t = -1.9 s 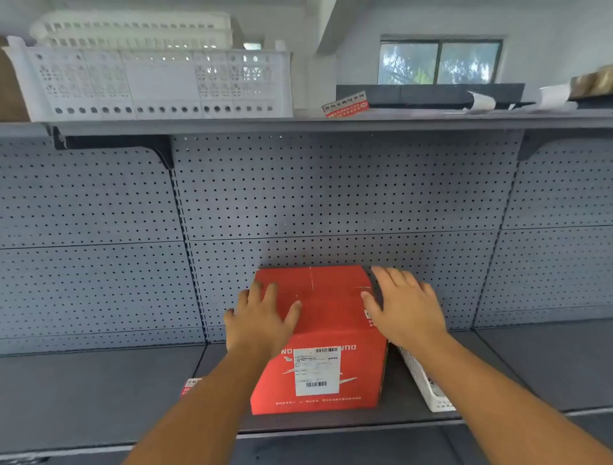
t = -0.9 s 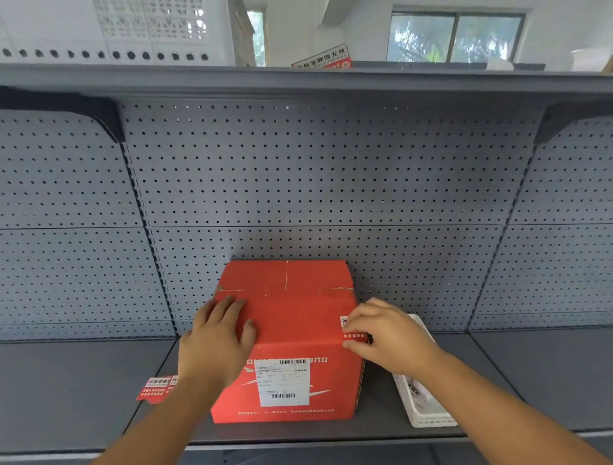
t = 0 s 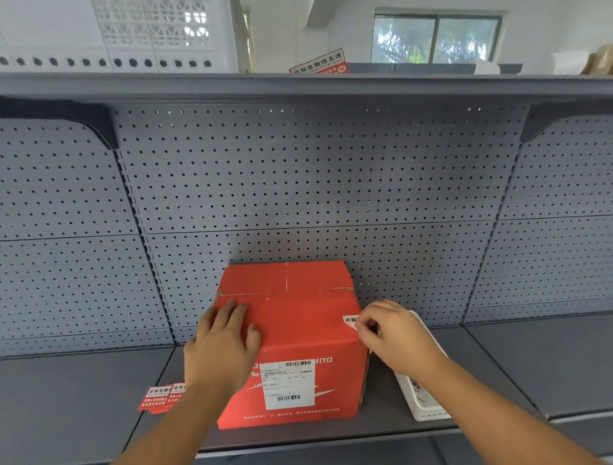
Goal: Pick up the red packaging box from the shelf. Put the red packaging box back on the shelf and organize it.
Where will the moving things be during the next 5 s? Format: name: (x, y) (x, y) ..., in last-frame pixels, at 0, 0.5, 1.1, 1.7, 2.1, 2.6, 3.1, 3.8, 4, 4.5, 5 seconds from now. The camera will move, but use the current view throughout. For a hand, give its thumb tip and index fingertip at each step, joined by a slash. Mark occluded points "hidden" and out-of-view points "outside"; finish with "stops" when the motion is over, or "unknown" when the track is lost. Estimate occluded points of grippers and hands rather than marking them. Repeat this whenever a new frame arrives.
red and white seal sticker: (352, 323) (366, 318) (384, 327) (390, 338) (404, 333) (365, 282) (306, 274) (289, 261) (289, 263) (285, 281) (288, 287)
left hand: (252, 325)/(244, 307) (252, 325)/(244, 306) (251, 326)/(244, 307) (251, 326)/(245, 306) (253, 325)/(245, 304) (257, 318)/(248, 309) (295, 258)/(300, 264) (276, 258)/(278, 259) (275, 259)/(277, 262) (273, 275)/(274, 269) (273, 281)/(279, 282)
right hand: (360, 325)/(362, 332) (379, 321)/(376, 329) (405, 334)/(405, 347) (418, 343)/(413, 352) (425, 321)/(421, 335) (381, 273)/(375, 276) (315, 269)/(313, 271) (303, 255)/(301, 271) (304, 255)/(311, 275) (300, 274)/(311, 289) (300, 280)/(308, 292)

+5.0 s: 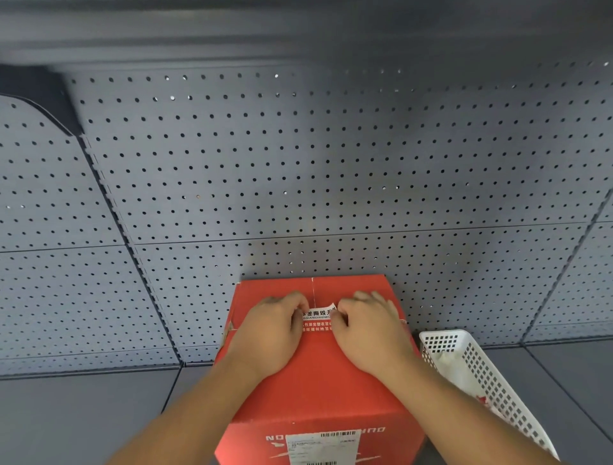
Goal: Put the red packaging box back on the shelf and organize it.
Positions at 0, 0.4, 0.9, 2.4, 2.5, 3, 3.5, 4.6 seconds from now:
left hand: (299, 311)/(306, 312) (299, 313)/(307, 316) (298, 316)/(307, 315) (293, 342)/(305, 325) (292, 340)/(301, 326) (337, 430)/(321, 326) (339, 412)/(311, 323) (302, 352)/(304, 342)
right hand: (334, 310)/(345, 328) (335, 312)/(344, 327) (335, 313)/(345, 313) (345, 334)/(339, 328) (346, 335)/(342, 330) (334, 352)/(321, 322) (337, 348)/(337, 326) (338, 357)/(330, 321)

